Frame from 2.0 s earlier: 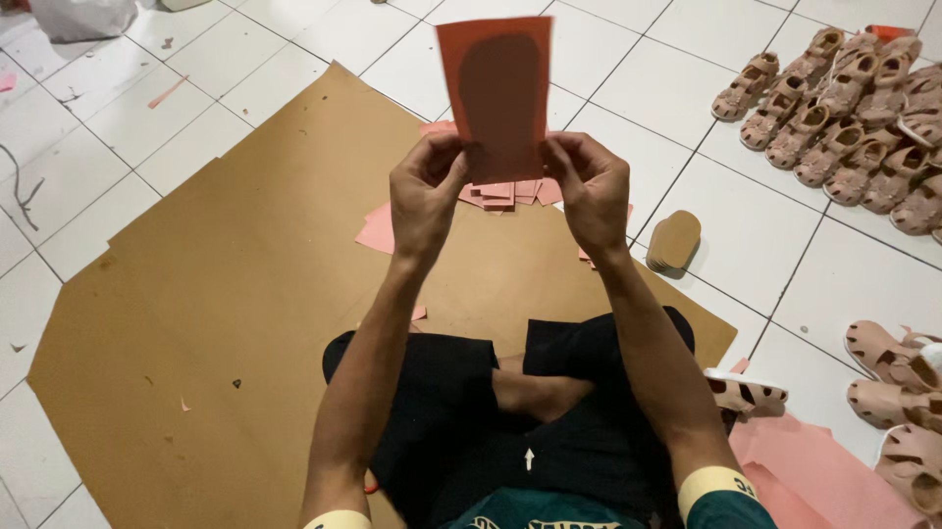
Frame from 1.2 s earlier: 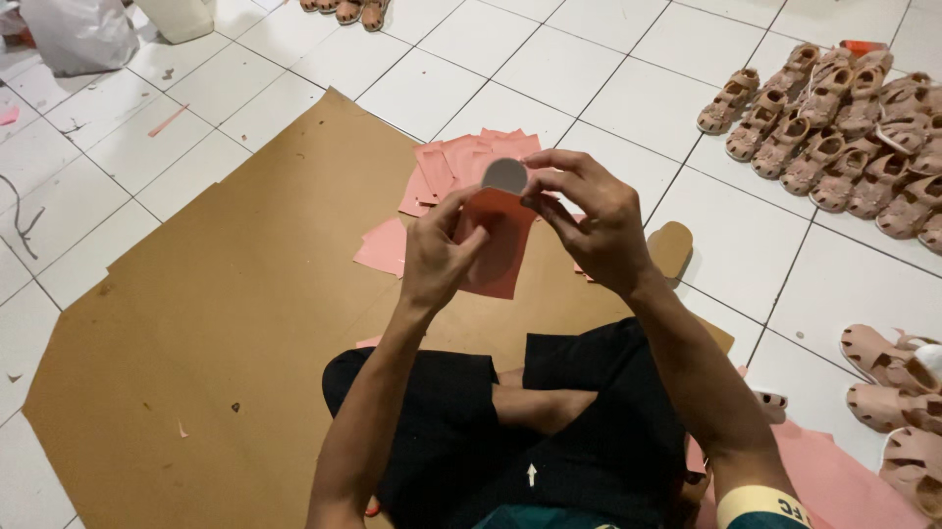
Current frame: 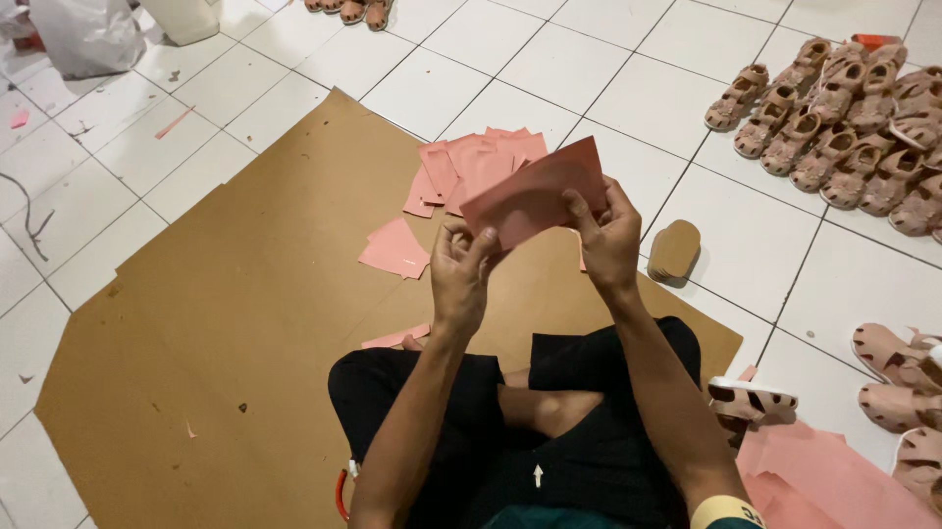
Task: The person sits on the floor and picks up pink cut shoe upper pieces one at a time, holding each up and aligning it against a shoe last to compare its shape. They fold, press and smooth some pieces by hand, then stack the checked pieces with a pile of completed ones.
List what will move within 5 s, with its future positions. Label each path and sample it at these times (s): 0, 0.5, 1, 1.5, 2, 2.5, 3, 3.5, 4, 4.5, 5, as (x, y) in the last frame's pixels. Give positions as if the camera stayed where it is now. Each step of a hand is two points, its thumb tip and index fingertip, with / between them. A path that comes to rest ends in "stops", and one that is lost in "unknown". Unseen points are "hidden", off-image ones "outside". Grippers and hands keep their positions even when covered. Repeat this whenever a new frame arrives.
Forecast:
pink shoe piece with insole outline: (534, 197) (532, 255) (552, 214) (552, 217) (568, 238) (583, 262) (594, 275) (644, 300) (600, 366) (587, 368) (577, 372)
left hand: (485, 230)/(477, 224) (512, 270)/(510, 252) (526, 281)/(530, 262) (537, 287)/(537, 278) (547, 310)/(546, 299) (557, 334)/(563, 324) (568, 346)/(568, 333) (606, 368)/(607, 359) (578, 426)/(552, 388) (595, 428)/(586, 387) (599, 437)/(588, 395)
right hand: (567, 191)/(575, 176) (581, 235)/(585, 219) (595, 166)/(592, 158) (587, 155)/(580, 142) (606, 179)/(610, 167) (624, 206)/(624, 190) (641, 217)/(640, 202) (697, 245)/(697, 234) (623, 329)/(636, 315) (585, 430)/(576, 386) (567, 379)/(580, 336)

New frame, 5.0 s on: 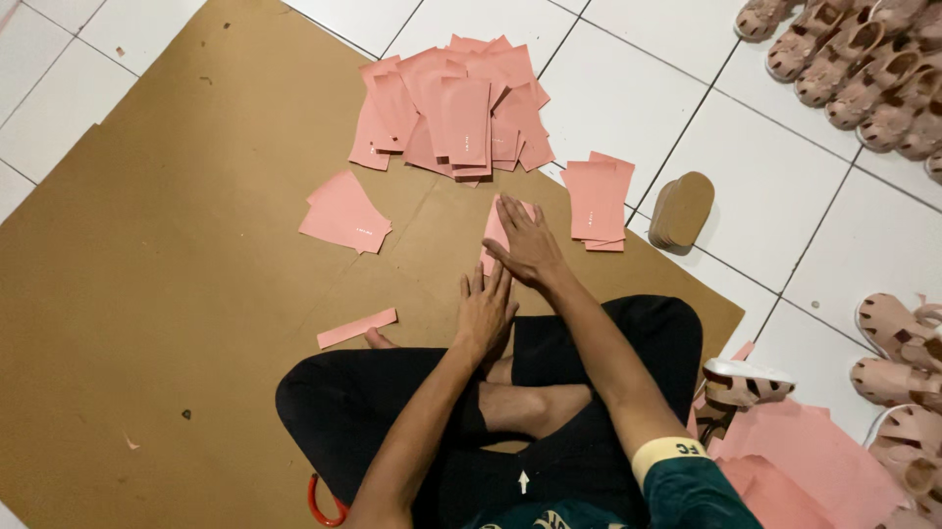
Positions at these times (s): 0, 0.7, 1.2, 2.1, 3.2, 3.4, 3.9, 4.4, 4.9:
pink shoe piece with insole outline: (496, 235) (480, 256) (485, 257) (483, 238) (481, 245) (486, 244) (493, 241) (490, 263) (503, 256)
left hand: (519, 304)/(510, 261) (515, 332)/(491, 284) (518, 331)/(495, 285) (485, 266)/(470, 236) (492, 287)/(484, 253) (492, 288)/(485, 258) (501, 293)/(486, 255) (495, 286)/(478, 253) (511, 331)/(508, 290)
right hand: (481, 241)/(501, 193) (467, 247)/(484, 200) (481, 262)/(496, 220) (471, 299)/(491, 249) (463, 245)/(485, 200) (476, 240)/(500, 199) (471, 242)/(479, 205) (507, 265)/(529, 251) (467, 308)/(483, 267)

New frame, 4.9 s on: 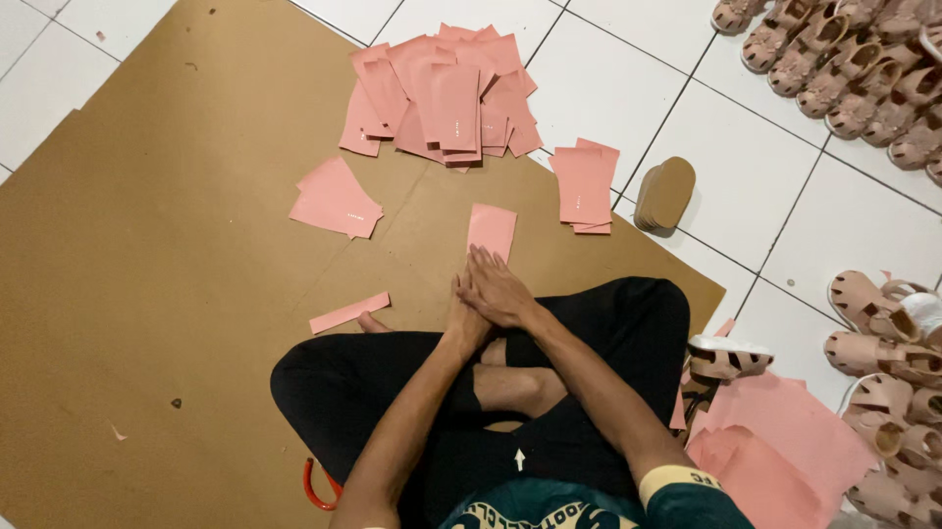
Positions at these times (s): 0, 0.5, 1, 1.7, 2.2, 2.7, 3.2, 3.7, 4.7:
pink shoe piece with insole outline: (490, 237) (492, 236) (483, 244) (476, 224) (479, 222) (466, 236) (471, 221) (484, 234) (499, 216)
left hand: (500, 314)/(496, 272) (502, 314)/(494, 272) (505, 290)/(484, 249) (471, 276)/(465, 234) (472, 275)/(466, 238) (477, 278)/(460, 240) (481, 275)/(464, 235) (479, 268)/(470, 272) (497, 290)/(500, 277)
right hand: (454, 290)/(470, 248) (462, 291)/(469, 246) (578, 191)/(547, 186) (435, 290)/(451, 238) (444, 270)/(454, 229) (459, 210)/(487, 172) (472, 203)/(497, 170) (515, 225)/(516, 219) (531, 271)/(520, 264)

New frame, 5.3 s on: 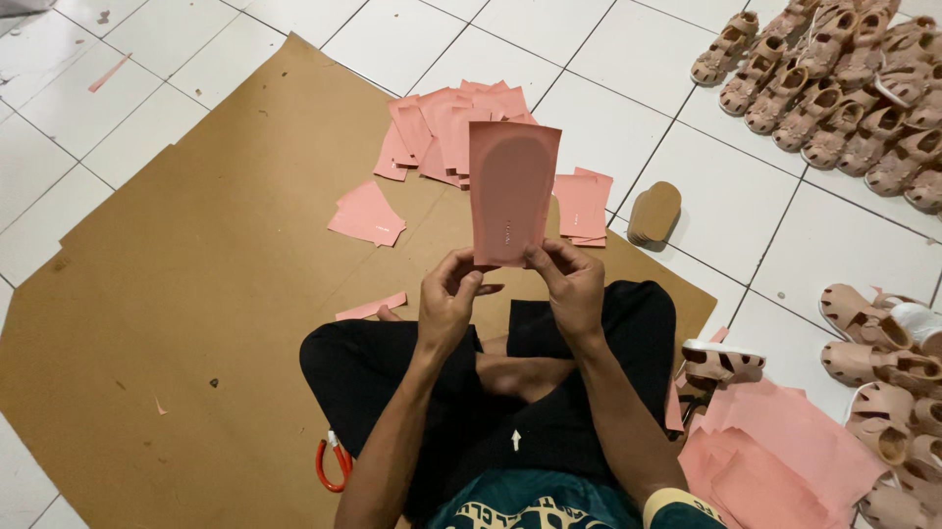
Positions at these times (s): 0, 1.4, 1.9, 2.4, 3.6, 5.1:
pink shoe piece with insole outline: (512, 193) (511, 207) (509, 216) (527, 191) (494, 295) (509, 314)
left hand: (483, 264)/(493, 257) (465, 253)/(480, 247) (464, 211)/(476, 217) (479, 248)/(498, 248) (495, 279)/(489, 259) (496, 313)/(497, 291)
right hand: (530, 250)/(522, 247) (527, 257)/(524, 247) (529, 246)/(526, 242) (546, 223)/(539, 223) (522, 265)/(520, 250) (522, 268)/(526, 282)

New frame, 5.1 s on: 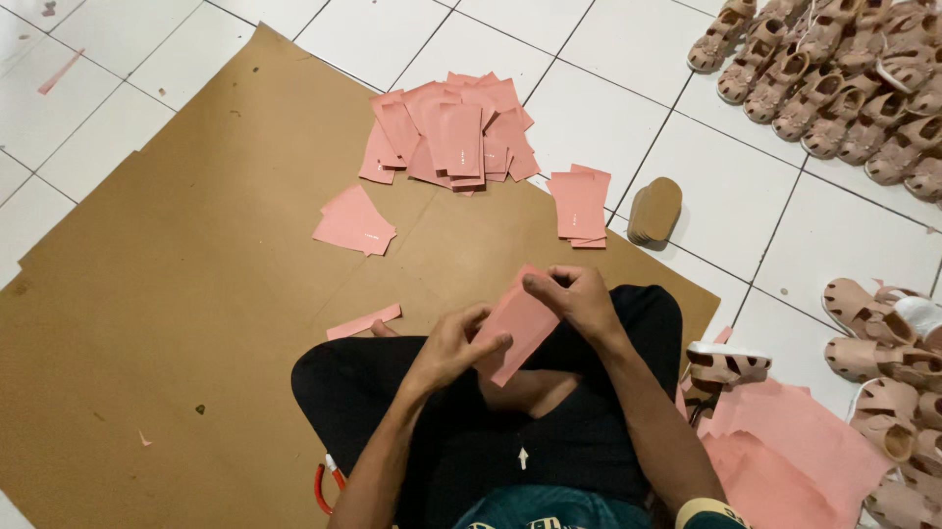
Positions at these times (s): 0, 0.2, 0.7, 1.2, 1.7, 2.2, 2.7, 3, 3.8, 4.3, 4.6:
pink shoe piece with insole outline: (517, 325) (520, 298) (461, 133) stops
gray and tan insole: (656, 209) (656, 209) (658, 207) (677, 200) (571, 228) (414, 218) (427, 223) (419, 217) (574, 222) (511, 239) (511, 239)
pink cut shoe piece: (361, 219) (361, 219) (361, 219) (350, 216) (342, 213) (368, 226) (374, 227) (381, 233) (489, 238) (489, 254) (491, 252)
pink flared shoe piece: (330, 229) (330, 229) (330, 229) (330, 229) (326, 229) (349, 240) (353, 241) (358, 245) (374, 228) stops
left hand: (508, 333)/(506, 307) (495, 310)/(498, 298) (486, 235)/(476, 249) (386, 239)/(361, 229) (368, 220)/(364, 228) (381, 239)/(379, 247) (396, 249)/(391, 248) (397, 261)/(393, 263) (472, 263)/(472, 256) (479, 282)/(440, 262) (478, 275)/(449, 249)
right hand: (532, 281)/(535, 294) (590, 243)/(573, 252) (640, 212)/(681, 202) (650, 210)/(706, 199) (554, 235)/(549, 236) (385, 231)/(396, 226) (399, 235)/(411, 228) (401, 236)/(409, 233) (543, 229)/(541, 235) (504, 251)/(515, 245) (504, 251)/(513, 244)

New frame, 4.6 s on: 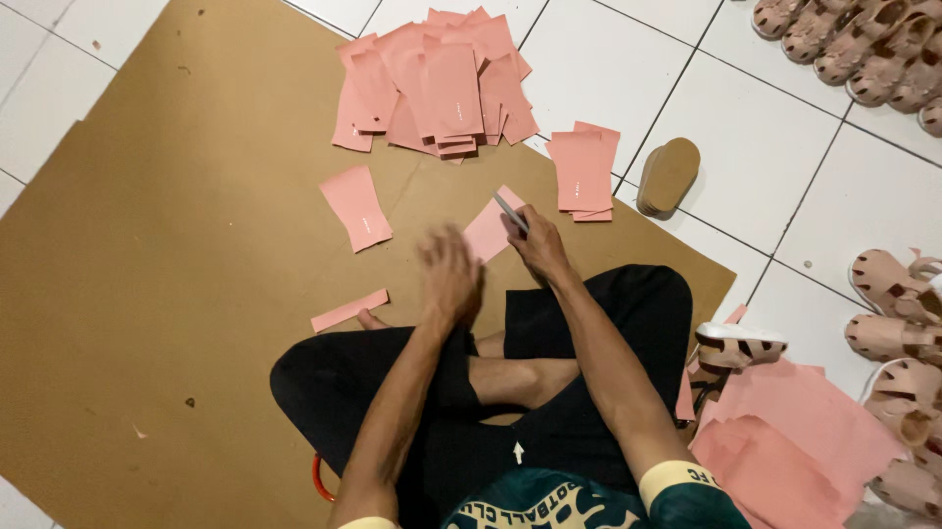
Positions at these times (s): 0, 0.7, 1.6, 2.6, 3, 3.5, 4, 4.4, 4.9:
gray and tan insole: (512, 215) (508, 215) (518, 257) (612, 310) (603, 299) (586, 302) (558, 301) (535, 295) (524, 294)
left hand: (477, 253)/(443, 225) (484, 257)/(464, 221) (505, 269)/(499, 248) (588, 301)/(595, 295) (596, 311)/(603, 299) (579, 312)/(587, 296) (562, 304)/(555, 277) (526, 285)/(518, 268) (497, 313)/(506, 305)
right hand: (504, 227)/(515, 218) (499, 222)/(511, 215) (518, 298)/(530, 258) (656, 339)/(628, 318) (668, 332)/(626, 322) (652, 318)/(622, 313) (578, 291)/(574, 278) (558, 288)/(554, 279) (580, 282)/(538, 266)

